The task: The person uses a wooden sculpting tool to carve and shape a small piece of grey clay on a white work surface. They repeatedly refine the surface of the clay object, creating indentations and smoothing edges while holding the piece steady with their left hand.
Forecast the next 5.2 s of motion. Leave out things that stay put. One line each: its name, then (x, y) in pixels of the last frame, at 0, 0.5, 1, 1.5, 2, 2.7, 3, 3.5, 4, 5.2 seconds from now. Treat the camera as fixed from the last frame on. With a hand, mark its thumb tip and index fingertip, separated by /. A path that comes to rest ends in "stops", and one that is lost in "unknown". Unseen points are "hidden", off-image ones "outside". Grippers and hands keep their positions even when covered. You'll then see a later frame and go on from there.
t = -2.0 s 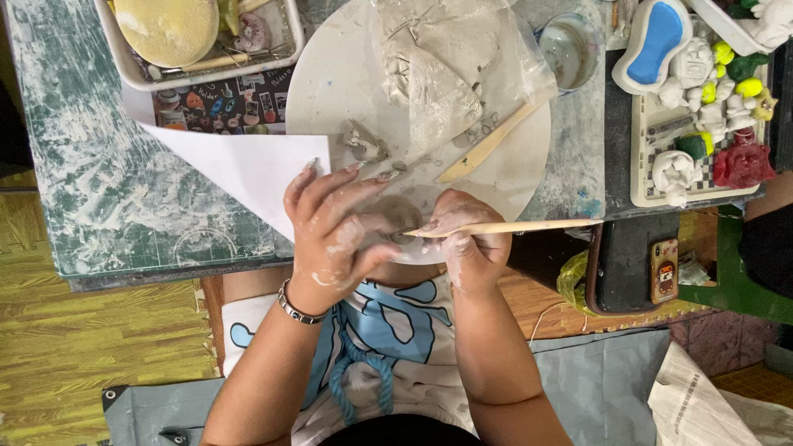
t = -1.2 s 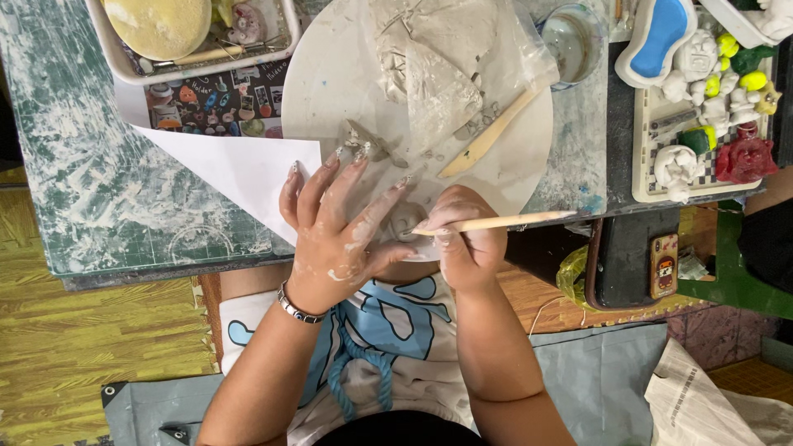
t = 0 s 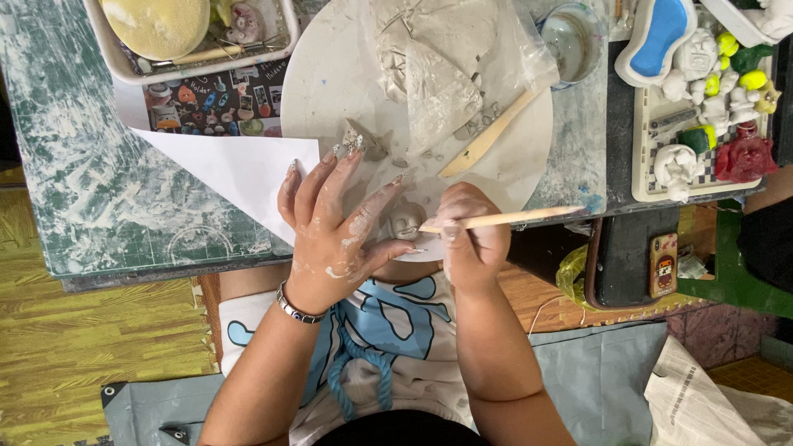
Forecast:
pointed wooden sculpting tool: (499, 219) (494, 220) (491, 220) (490, 219) (492, 219) (493, 220) (498, 218) (498, 233) (500, 220) (475, 224)
left hand: (418, 249)/(395, 184) (416, 249)/(399, 187) (415, 251)/(397, 186) (416, 252)/(396, 185) (415, 250)/(395, 185) (415, 249)/(397, 185) (414, 249)/(396, 188) (400, 249)/(414, 242) (407, 258)/(387, 215) (411, 248)/(398, 200)
right hand: (445, 223)/(445, 223) (441, 224)/(439, 220) (439, 221)/(437, 220) (438, 223)/(438, 222) (438, 225)/(436, 222) (439, 223)/(437, 220) (445, 226)/(440, 220) (451, 257)/(439, 240) (445, 228)/(441, 224) (420, 232)/(422, 227)

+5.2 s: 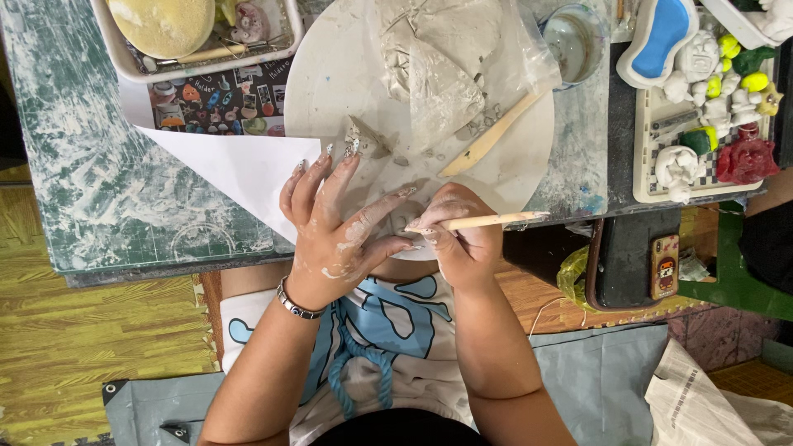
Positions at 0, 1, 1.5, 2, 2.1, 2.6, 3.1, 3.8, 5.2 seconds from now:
pointed wooden sculpting tool: (477, 222) (478, 225) (499, 227) (516, 229) (505, 258) (458, 284) (451, 286) (509, 271) (497, 261)
left hand: (413, 246)/(400, 198) (410, 247)/(397, 196) (401, 241)/(412, 235) (404, 254)/(364, 200) (412, 252)/(379, 178) (412, 248)/(403, 189) (410, 247)/(407, 194) (411, 246)/(407, 195) (428, 237)/(413, 202)
right hand: (422, 229)/(424, 225) (424, 233)/(422, 227) (446, 246)/(436, 233) (473, 232)/(457, 220) (469, 234)/(452, 212) (427, 271)/(434, 257) (417, 273)/(432, 260) (506, 273)/(463, 239) (456, 238)/(465, 239)

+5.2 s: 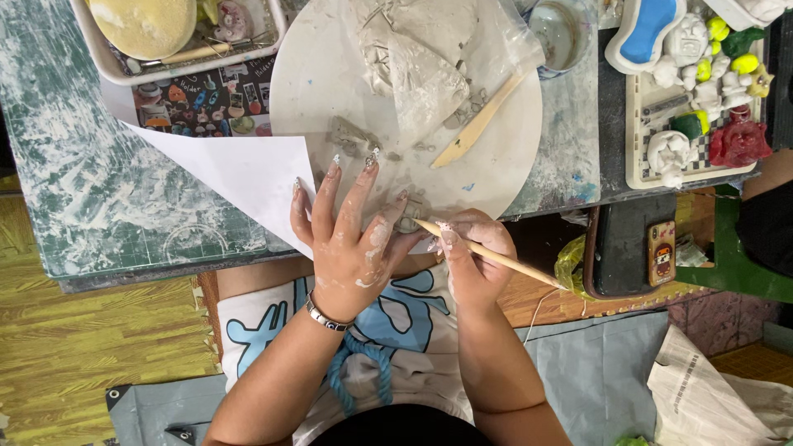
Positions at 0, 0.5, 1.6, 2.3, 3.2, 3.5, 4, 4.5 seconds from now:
pointed wooden sculpting tool: (489, 254) (494, 250) (529, 246) (530, 245) (473, 198) (505, 198) (465, 221) (457, 223)
small round carved grey clay piece: (410, 216) (410, 218) (406, 219) (405, 220) (405, 220) (397, 222) stops
left hand: (420, 232)/(402, 197) (417, 234)/(403, 200) (400, 242)/(402, 196) (354, 248)/(331, 259) (412, 257)/(381, 210) (412, 241)/(399, 188) (411, 239)/(399, 201) (410, 238)/(401, 198)
right hand: (447, 232)/(456, 233) (455, 228)/(466, 227) (508, 223)/(510, 224) (506, 224)/(502, 206) (447, 194)/(448, 181) (470, 198)/(456, 202) (421, 209)/(429, 214) (415, 211)/(423, 218)

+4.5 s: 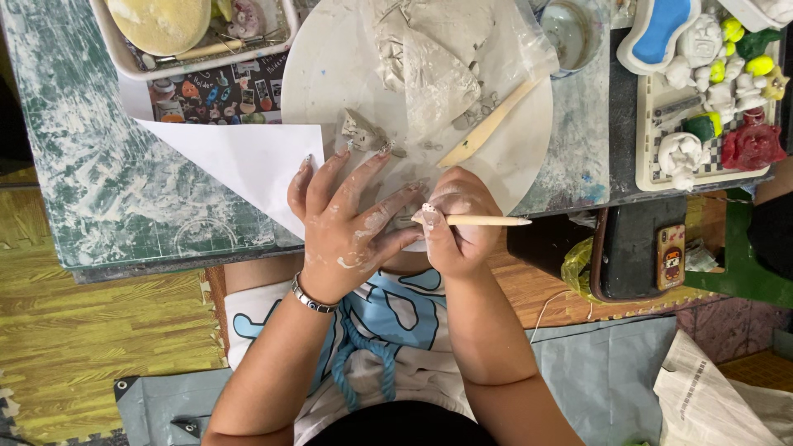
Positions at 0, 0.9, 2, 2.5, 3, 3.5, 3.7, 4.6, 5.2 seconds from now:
pointed wooden sculpting tool: (466, 219) (469, 218) (469, 219) (478, 215) (465, 218) (476, 218) (469, 219) (515, 222) (456, 257)
left hand: (418, 235)/(409, 195) (419, 234)/(408, 195) (419, 234)/(411, 194) (419, 232)/(408, 194) (418, 232)/(410, 192) (419, 232)/(409, 194) (417, 231)/(407, 195) (410, 230)/(403, 225) (399, 247)/(390, 215)
right hand: (425, 207)/(432, 214) (423, 208)/(431, 217) (426, 205)/(433, 217) (433, 206)/(439, 213) (423, 207)/(433, 216) (432, 206)/(438, 214) (424, 207)/(433, 214) (467, 235)/(456, 222) (421, 248)/(440, 245)

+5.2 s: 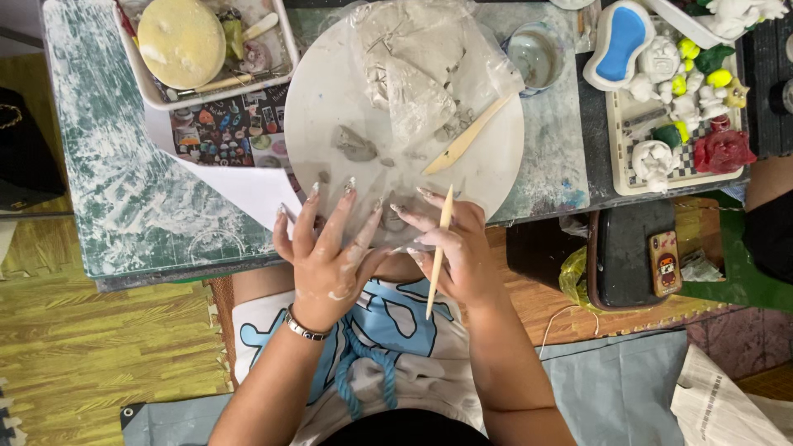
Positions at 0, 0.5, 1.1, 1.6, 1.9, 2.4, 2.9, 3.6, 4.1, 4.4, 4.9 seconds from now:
pointed wooden sculpting tool: (440, 251) (439, 255) (430, 256) (433, 264) (431, 265) (429, 267) (447, 245) (418, 240) (440, 254) (444, 247) (427, 246)
small round carved grey clay piece: (395, 214) (394, 215) (394, 212) (394, 212) (394, 213) (395, 213) (393, 216) (392, 224) (395, 238) (394, 237) (384, 236)
left hand: (389, 247)/(378, 214) (388, 246)/(381, 212) (386, 244)/(381, 210) (386, 244)/(379, 209) (386, 245)/(379, 210) (385, 244)/(382, 211) (373, 251)/(338, 203) (342, 278)/(285, 225) (357, 232)/(356, 212) (371, 231)/(379, 211) (372, 224)/(370, 215)
right hand: (408, 246)/(424, 240) (408, 248)/(425, 242) (399, 260)/(416, 247) (402, 262)/(418, 247) (402, 261)/(419, 246) (400, 265)/(418, 248) (399, 247)/(439, 226) (376, 237)/(406, 216) (388, 250)/(431, 257) (394, 263)/(428, 249) (385, 247)/(415, 253)

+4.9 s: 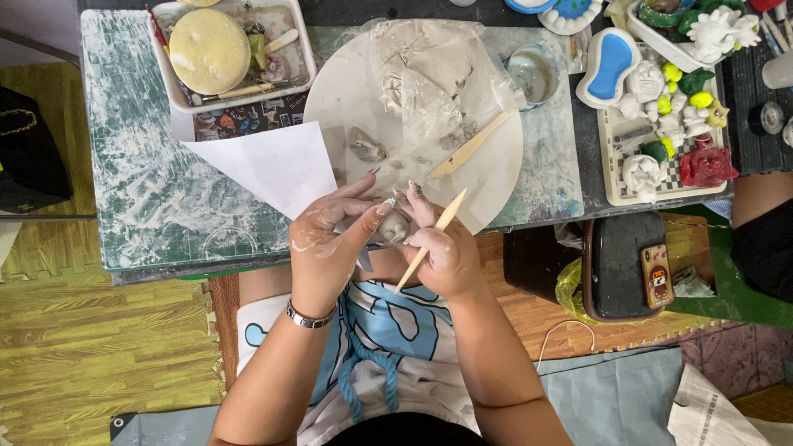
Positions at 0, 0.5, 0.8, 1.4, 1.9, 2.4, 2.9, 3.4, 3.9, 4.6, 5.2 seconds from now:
pointed wooden sculpting tool: (431, 239) (428, 238) (439, 235) (447, 236) (431, 219) (477, 214) (493, 219) (489, 224) (493, 218) (489, 230) (487, 211)
small round carved grey clay piece: (392, 227) (390, 226) (394, 222) (374, 217) (395, 209) (403, 211) (404, 221) (406, 221) (405, 220) (397, 213) (390, 208)
left hand: (382, 213)/(380, 206) (379, 211)/(378, 215) (362, 216)/(375, 206) (366, 227)/(376, 214) (373, 219)/(368, 195) (399, 244)/(378, 187) (412, 244)/(404, 202) (415, 239)/(409, 197) (414, 238)/(407, 200) (410, 248)/(406, 244) (385, 226)/(371, 209)
right hand: (392, 241)/(420, 245) (385, 244)/(418, 239) (390, 247)/(431, 232) (404, 240)/(438, 213) (385, 229)/(422, 208) (460, 207)/(471, 194) (467, 225)/(458, 222) (456, 224)/(444, 229) (469, 222)/(450, 225) (461, 242)/(453, 242) (467, 217)/(456, 211)

